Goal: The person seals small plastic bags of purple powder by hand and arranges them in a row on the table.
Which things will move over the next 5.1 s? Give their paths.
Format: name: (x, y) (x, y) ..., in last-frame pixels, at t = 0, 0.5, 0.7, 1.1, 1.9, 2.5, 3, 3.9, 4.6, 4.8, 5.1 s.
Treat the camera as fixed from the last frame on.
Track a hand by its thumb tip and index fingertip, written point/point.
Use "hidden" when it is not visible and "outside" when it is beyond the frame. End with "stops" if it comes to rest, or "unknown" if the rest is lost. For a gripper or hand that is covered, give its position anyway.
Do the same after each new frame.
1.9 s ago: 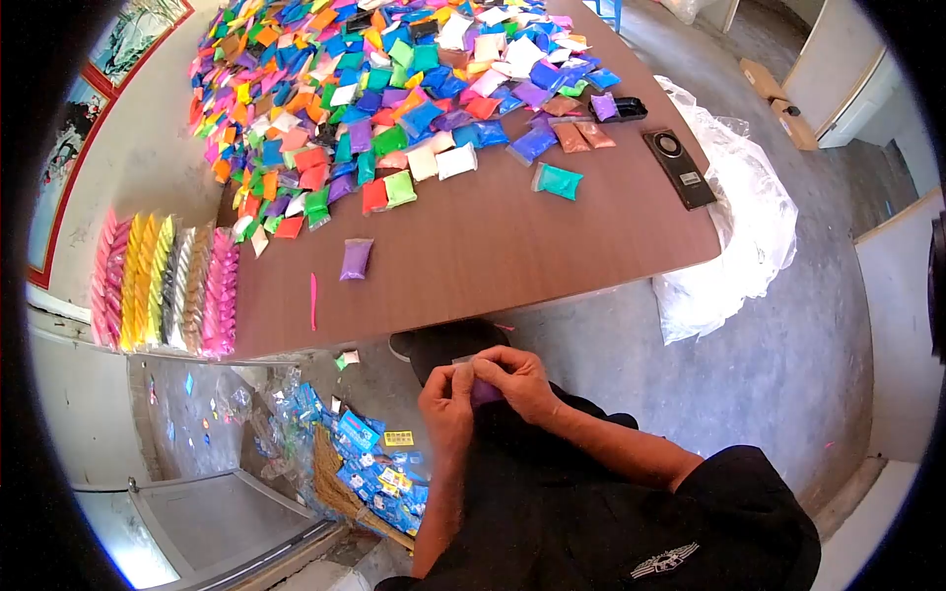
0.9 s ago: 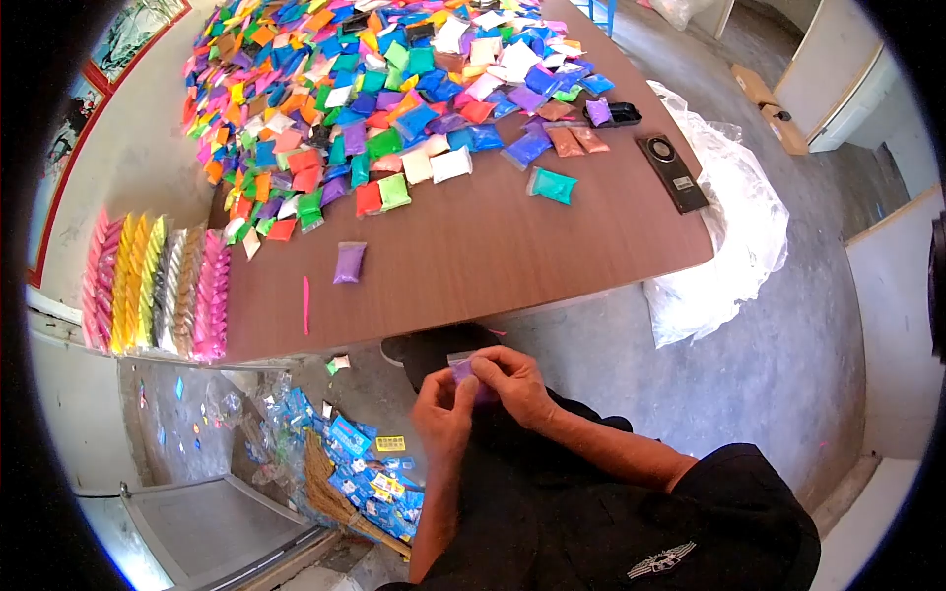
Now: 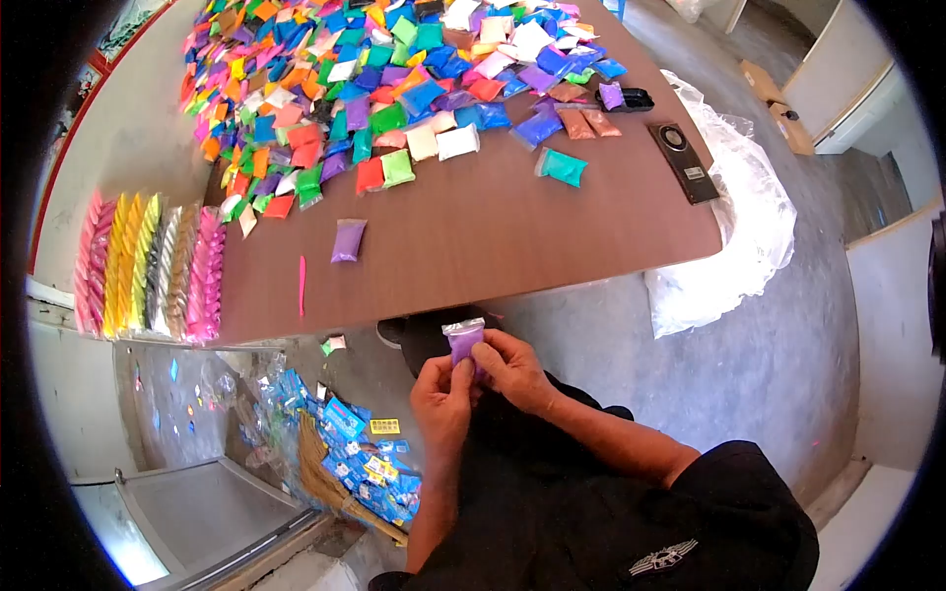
small purple packet: (466, 344) (463, 349) (464, 351) (460, 358) (463, 368) (468, 375) (467, 370) (459, 354) (454, 364) stops
left hand: (467, 363)/(466, 361) (462, 363)/(466, 365) (464, 365)/(464, 365) (457, 362)/(459, 364) (458, 363)/(457, 372) (461, 366)/(462, 371) (467, 368)/(465, 367) (467, 370)/(466, 367) (451, 368)/(450, 367) stops
right hand: (478, 348)/(467, 349) (473, 356)/(463, 354) (475, 353)/(465, 354) (472, 360)/(462, 358) (470, 359)/(463, 361) (474, 356)/(466, 360) (477, 352)/(466, 355) (470, 353)/(463, 355) (464, 365)/(455, 361) stops

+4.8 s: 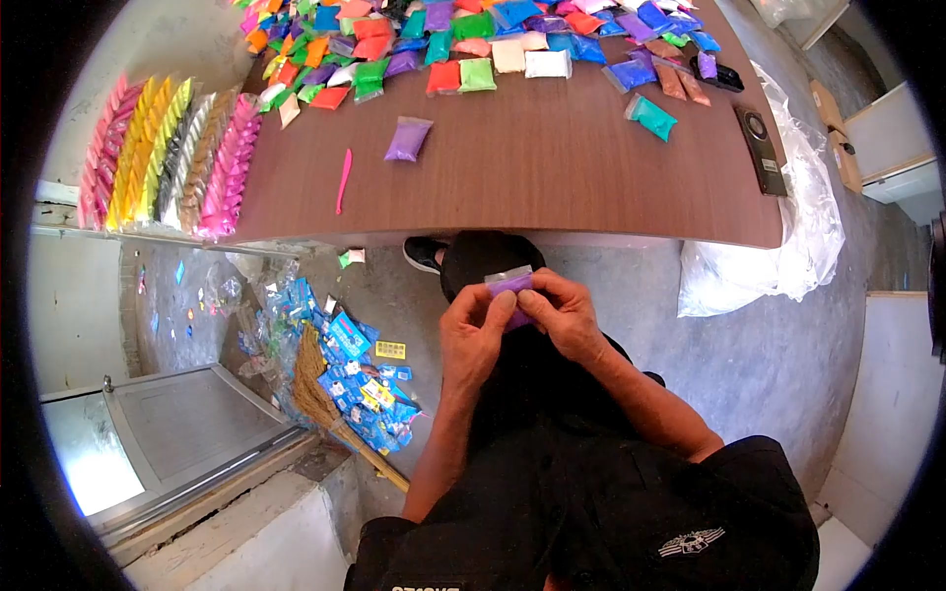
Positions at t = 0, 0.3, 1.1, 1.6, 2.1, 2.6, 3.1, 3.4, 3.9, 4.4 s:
right hand: (525, 295)/(513, 293) (523, 296)/(513, 295) (533, 288)/(523, 286) (523, 300)/(519, 275) (540, 283)/(526, 274) (522, 294)/(514, 282) (522, 297)/(512, 286) (525, 295)/(518, 290) (529, 288)/(520, 283) (526, 286)/(516, 278)

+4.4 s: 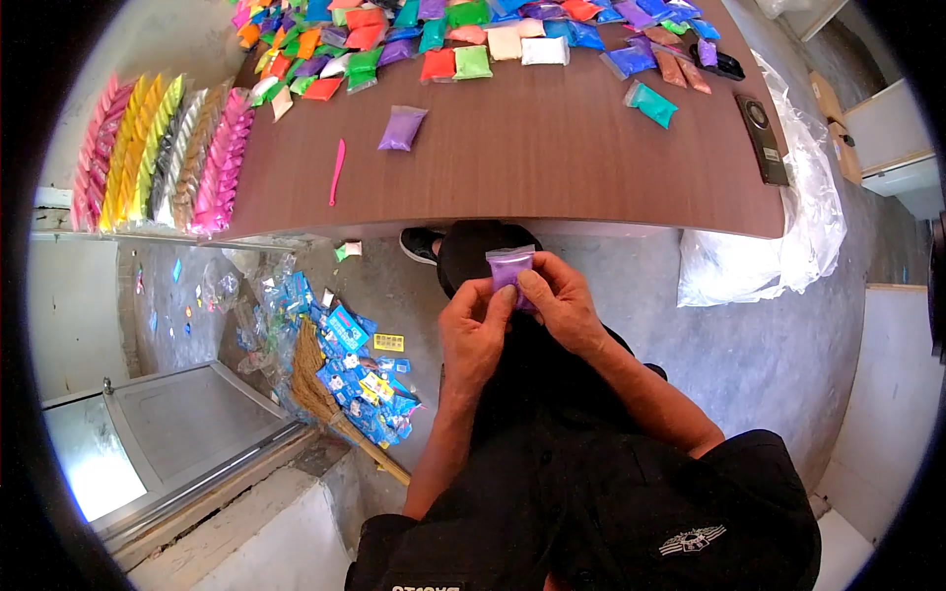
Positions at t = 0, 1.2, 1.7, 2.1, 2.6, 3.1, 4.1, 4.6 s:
small purple packet: (511, 275) (516, 285) (520, 297) (521, 302) (519, 302) (516, 284) (456, 192) (485, 154)
left hand: (509, 291)/(507, 288) (510, 286)/(510, 282) (513, 290)/(514, 287) (507, 286)/(507, 286) (508, 286)/(507, 285) (511, 285)/(509, 278) (458, 211)/(458, 203) (413, 193)/(403, 186)
right hand: (524, 277)/(514, 268) (525, 281)/(516, 276) (527, 283)/(518, 282) (526, 282)/(521, 282) (525, 282)/(518, 281) (524, 274)/(514, 269) (464, 183)/(460, 183) (489, 142)/(488, 139)

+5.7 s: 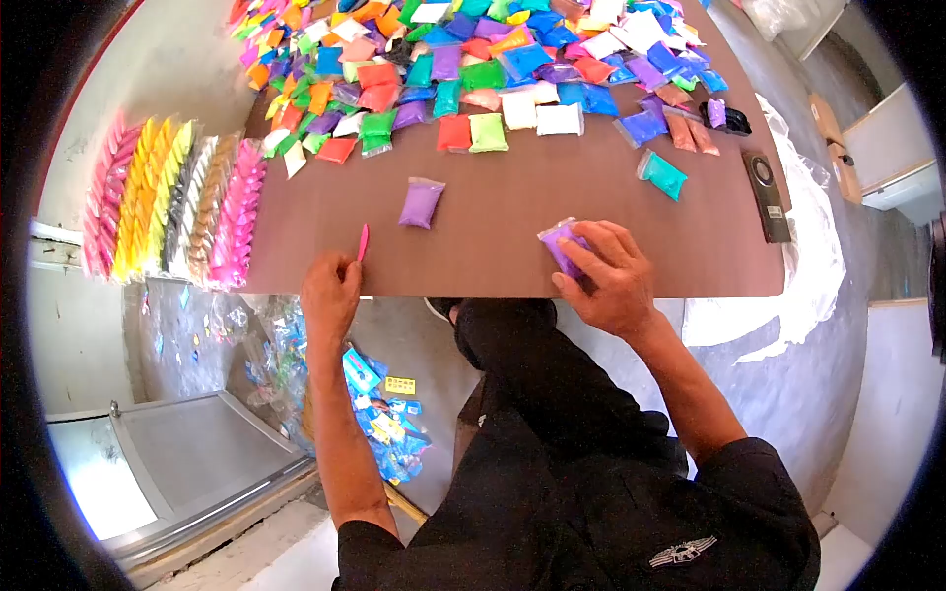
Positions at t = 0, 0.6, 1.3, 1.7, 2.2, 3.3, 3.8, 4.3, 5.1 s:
pink plastic knife: (361, 256) (359, 258) (355, 259) (344, 259) (457, 252) (551, 227) (522, 238) (522, 240) (541, 252)
left hand: (355, 263)/(348, 267) (356, 268)/(349, 276) (352, 268)/(344, 272) (343, 265)/(338, 251) (464, 264)/(464, 249) (555, 219)/(548, 218) (529, 237)/(523, 238) (526, 239)/(520, 240) (545, 250)/(538, 253)
right hand: (566, 270)/(571, 242) (568, 272)/(569, 245) (568, 271)/(573, 244) (568, 269)/(572, 243) (570, 269)/(575, 241) (572, 265)/(576, 243) (579, 258)/(581, 248) (576, 254)/(583, 245) (584, 249)/(585, 247)

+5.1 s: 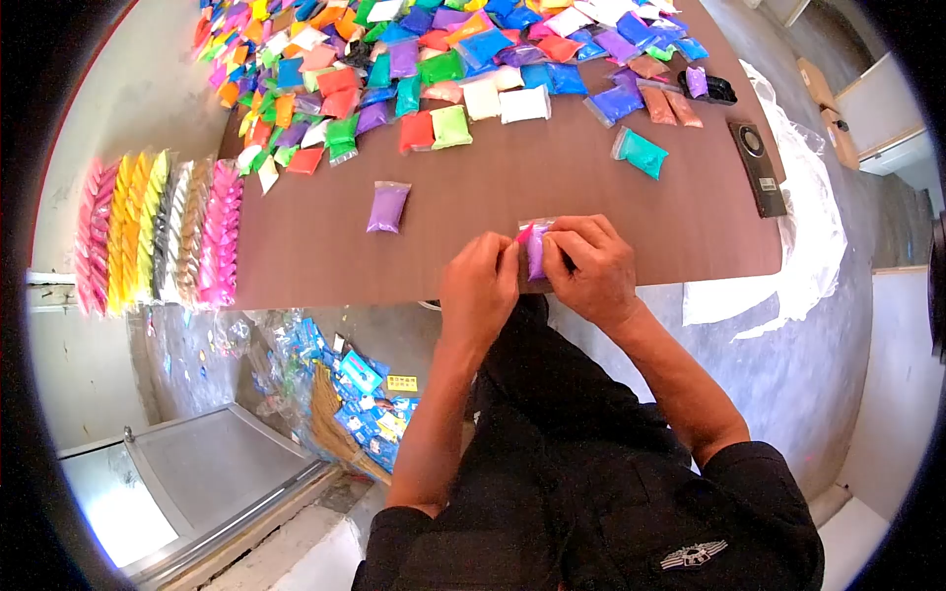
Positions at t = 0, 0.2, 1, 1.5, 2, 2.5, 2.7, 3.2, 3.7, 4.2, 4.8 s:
small purple packet: (540, 248) (541, 248) (535, 260) (533, 256) (529, 254) (528, 249) (525, 250) (526, 249) (530, 245) (522, 246) (450, 217)
pink plastic knife: (513, 247) (513, 248) (510, 278) (511, 274) (506, 274) (496, 270) (507, 280) (415, 259) (418, 281) (422, 282) (311, 253)
left hand: (514, 245)/(508, 249) (513, 248)/(507, 250) (509, 276)/(505, 278) (509, 277)/(502, 281) (507, 278)/(500, 281) (496, 279)/(490, 282) (506, 284)/(502, 286) (412, 259)/(407, 257) (418, 286)/(414, 284) (424, 281)/(419, 279) (312, 257)/(313, 257)
right hand: (554, 241)/(556, 239) (555, 240)/(558, 241) (548, 243)/(554, 238) (549, 242)/(559, 247) (548, 244)/(557, 243) (549, 241)/(559, 246) (546, 242)/(558, 248) (547, 241)/(557, 246) (546, 238)/(554, 236) (533, 261)/(541, 238) (469, 217)/(456, 207)

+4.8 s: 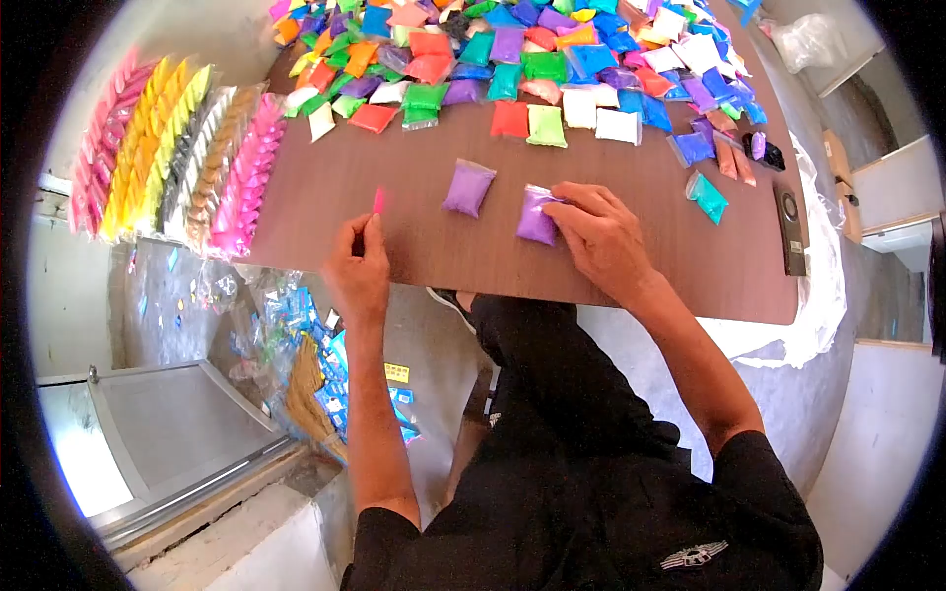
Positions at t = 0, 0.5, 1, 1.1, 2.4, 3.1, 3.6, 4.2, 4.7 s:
small purple packet: (540, 216) (505, 189) stops
pink plastic knife: (374, 217) (374, 207) (378, 211) (378, 209) (373, 218) (382, 216) (397, 226) (406, 249) (406, 249)
small purple packet: (757, 145) (757, 145) (757, 145) (757, 145) (589, 186) (563, 197) (600, 251) (608, 255) (619, 255)
left hand: (376, 222)/(374, 222) (376, 214)/(373, 211) (373, 218)/(368, 212) (373, 218)/(367, 212) (374, 217)/(368, 211) (378, 215)/(376, 214) (396, 220)/(389, 223) (614, 270)/(596, 257) (632, 249)/(623, 250)
right hand: (567, 221)/(556, 208) (534, 190)/(519, 180) (688, 156)/(688, 144) (714, 157)/(714, 146) (610, 187)/(610, 175) (573, 211)/(589, 206) (612, 269)/(627, 263) (632, 282)/(637, 269) (643, 256)/(634, 242)

